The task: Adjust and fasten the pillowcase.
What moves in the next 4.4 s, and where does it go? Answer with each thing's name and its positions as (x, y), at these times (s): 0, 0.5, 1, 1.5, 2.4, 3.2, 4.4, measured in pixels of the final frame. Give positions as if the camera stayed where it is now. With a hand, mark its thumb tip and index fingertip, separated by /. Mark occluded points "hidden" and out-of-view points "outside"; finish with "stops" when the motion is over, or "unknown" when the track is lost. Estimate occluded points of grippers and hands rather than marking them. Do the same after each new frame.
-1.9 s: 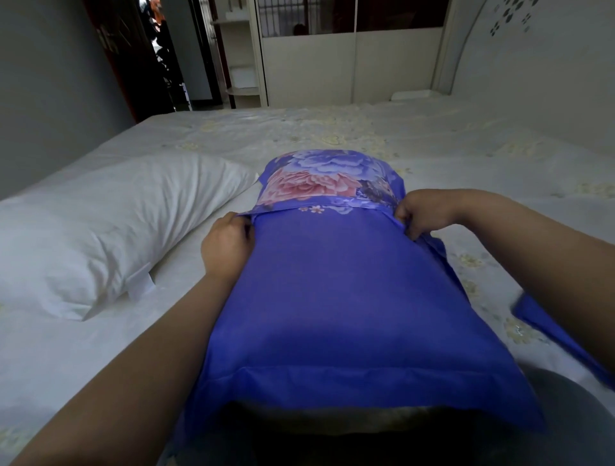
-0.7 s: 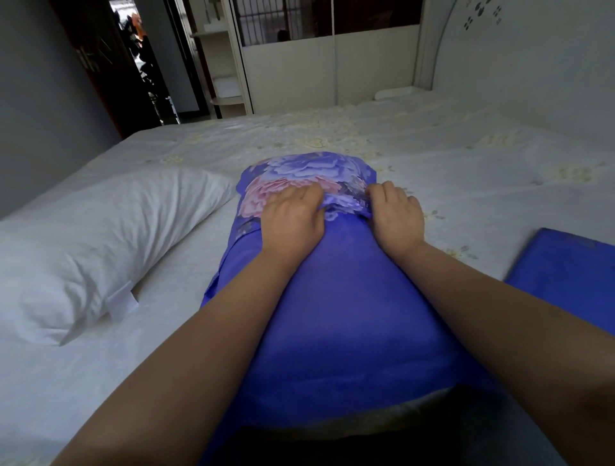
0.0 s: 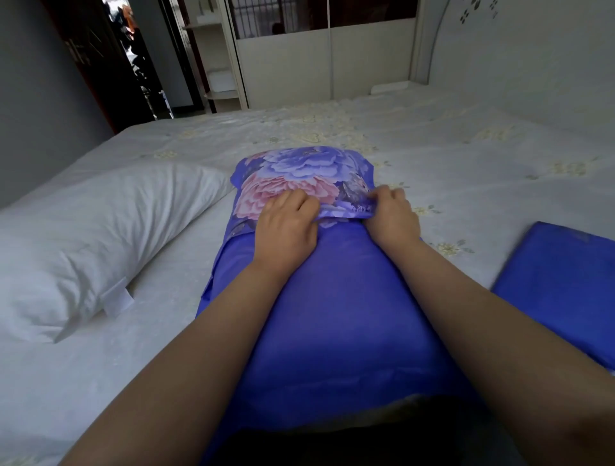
pillow in purple floral pillowcase: (327, 269) (324, 269) (310, 270) (308, 265) (312, 259) (314, 259) (318, 268)
left hand: (304, 217)/(306, 217) (329, 227)/(310, 222) (244, 216)/(250, 211) (257, 206)/(258, 202) (235, 202)/(237, 199) (234, 192)/(239, 191) (230, 245)/(235, 241)
right hand: (370, 215)/(374, 200) (363, 214)/(361, 210) (364, 215)/(368, 219) (308, 215)/(308, 212) (288, 199)/(288, 190) (282, 201)/(296, 181) (392, 215)/(390, 212)

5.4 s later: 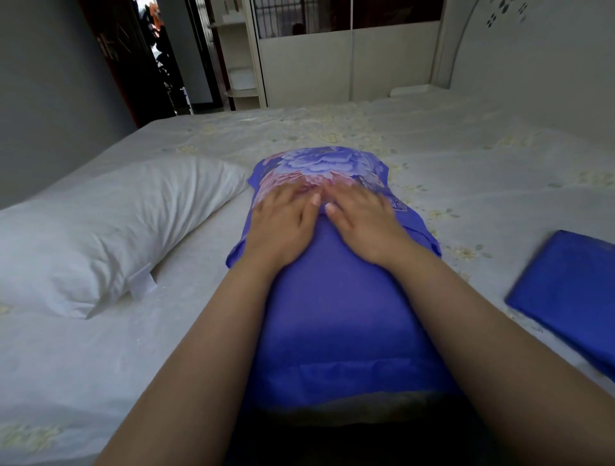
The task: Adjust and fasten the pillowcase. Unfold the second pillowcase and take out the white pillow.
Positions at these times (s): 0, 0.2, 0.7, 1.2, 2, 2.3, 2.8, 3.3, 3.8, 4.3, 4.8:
pillow in purple floral pillowcase: (329, 267) (334, 268) (330, 232) (386, 197) (402, 188) (491, 111) (497, 153) stops
purple floral pillowcase: (572, 288) (572, 288) (572, 288) (572, 288) (572, 288) (572, 288) outside (440, 293) (370, 325) (367, 330) (324, 257)
left hand: (310, 200)/(308, 188) (278, 230)/(245, 232) (308, 162)/(304, 158) (367, 243)/(376, 200) (327, 247)/(305, 204) (435, 206)/(424, 141) (432, 271)/(425, 246) (362, 242)/(357, 231) (332, 260)/(333, 260) (317, 264)/(321, 272) (220, 221)/(224, 216)
right hand: (333, 205)/(332, 184) (390, 228)/(398, 221) (403, 221)/(413, 199) (425, 184)/(389, 203) (417, 200)/(434, 193) (498, 115)/(548, 123) (538, 258)/(560, 246) (388, 263)/(373, 265) (356, 261)/(356, 231) (346, 259)/(352, 258) (403, 209)/(406, 216)

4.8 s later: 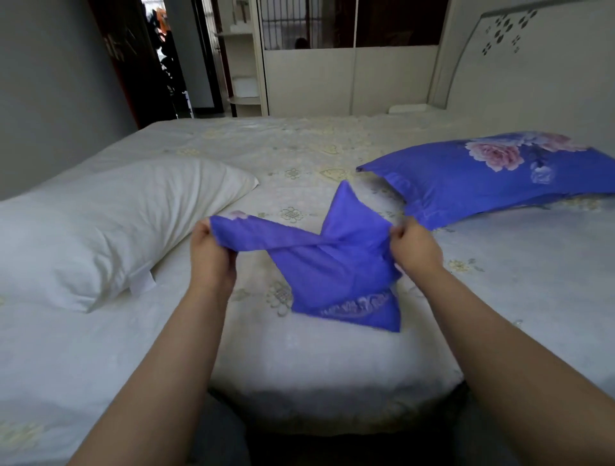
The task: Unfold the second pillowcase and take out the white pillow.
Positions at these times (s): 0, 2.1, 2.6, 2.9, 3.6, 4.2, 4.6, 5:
purple floral pillowcase: (332, 259) (287, 257) (302, 282) (305, 272) (296, 271) (303, 233) (313, 247) (321, 249)
left hand: (228, 222)/(232, 217) (183, 225)/(182, 229) (278, 289)/(271, 261) (243, 264)/(250, 263) (204, 219)/(190, 210) (316, 254)/(288, 235) (276, 259)/(269, 231) (256, 227)/(265, 229)
right hand: (402, 220)/(405, 227) (438, 225)/(440, 219) (343, 272)/(361, 278) (358, 261)/(365, 270) (353, 227)/(353, 220) (318, 283)/(331, 288) (313, 301)/(335, 304) (298, 266)/(295, 269)

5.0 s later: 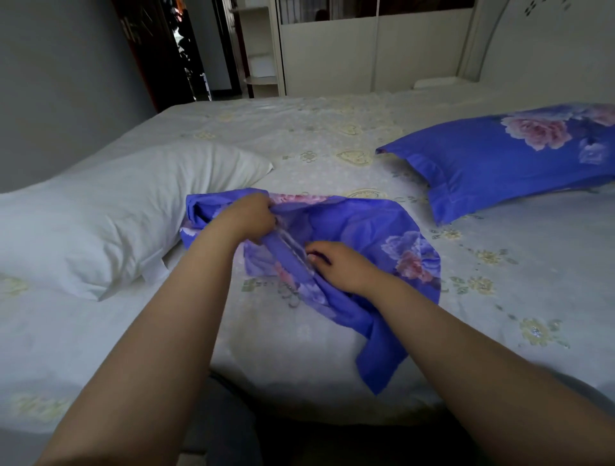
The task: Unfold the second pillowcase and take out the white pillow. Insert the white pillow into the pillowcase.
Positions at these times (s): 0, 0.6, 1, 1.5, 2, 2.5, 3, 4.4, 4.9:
purple floral pillowcase: (332, 240) (327, 252) (321, 281) (312, 253) (318, 333) stops
white pillow: (115, 209) (115, 209) (115, 209) (79, 205) (23, 206) outside outside (547, 304) (525, 311)
left hand: (264, 215)/(274, 217) (222, 206)/(243, 178) (238, 218)/(235, 209) (149, 240)/(117, 203) (99, 151)/(104, 152) (257, 88)/(236, 101) (376, 280)/(367, 251) (368, 272)/(415, 208) (366, 272)/(370, 227)
right hand: (308, 256)/(306, 259) (284, 268)/(289, 271) (282, 248)/(285, 239) (243, 231)/(239, 226) (248, 233)/(255, 196) (330, 129)/(344, 22) (427, 275)/(419, 243) (406, 230)/(409, 214) (362, 282)/(385, 203)

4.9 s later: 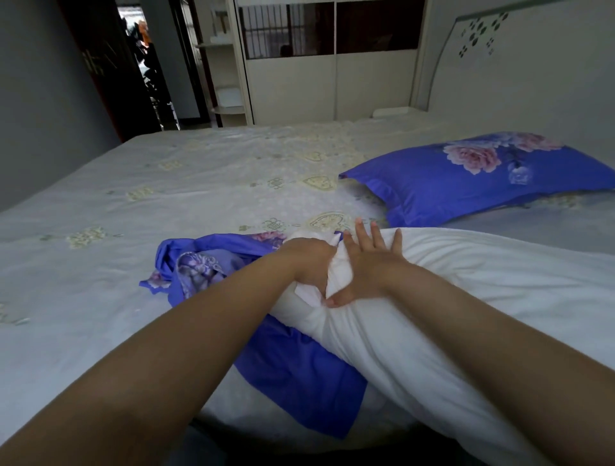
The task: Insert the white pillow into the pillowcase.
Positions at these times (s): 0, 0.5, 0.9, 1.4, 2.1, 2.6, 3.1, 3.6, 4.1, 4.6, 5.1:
purple floral pillowcase: (283, 356) (283, 356) (260, 341) (263, 335) (217, 363) (223, 374) (211, 374) (255, 384) (248, 351) (227, 245) (233, 247)
white pillow: (461, 322) (469, 336) (460, 336) (427, 302) (420, 328) (422, 327) (432, 326) (438, 330) (440, 324) (431, 315) (410, 319)
left hand: (330, 294)/(332, 251) (332, 315)/(323, 262) (202, 253)/(169, 245) (211, 245)/(218, 254) (180, 283)/(163, 275) (180, 282)/(185, 282) (211, 232)/(202, 236) (274, 221)/(290, 220) (261, 229)/(268, 218) (324, 244)/(327, 230) (262, 272)/(254, 275)
right hand: (326, 305)/(344, 228) (326, 307)/(326, 265) (321, 271)/(332, 244) (294, 233)/(297, 217) (285, 331)/(271, 296) (284, 329)/(270, 295) (290, 346)/(258, 309) (279, 327)/(258, 301) (266, 302)/(277, 238) (280, 272)/(289, 239) (287, 263)/(302, 227)

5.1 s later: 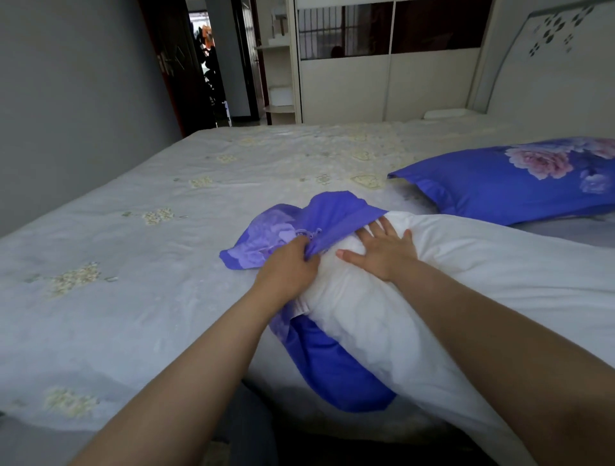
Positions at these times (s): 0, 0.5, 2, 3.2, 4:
purple floral pillowcase: (293, 231) (293, 240) (323, 231) (309, 224) (309, 199)
white pillow: (461, 312) (446, 319) (409, 345) (424, 327) (428, 320)
left hand: (318, 256)/(309, 258) (306, 306)/(284, 287) (290, 287)/(298, 272) (297, 267)/(295, 258) (285, 230)/(278, 230)
right hand: (338, 251)/(354, 219) (387, 249)/(422, 212) (432, 238)/(441, 246) (327, 247)/(339, 251) (360, 203)/(366, 211)

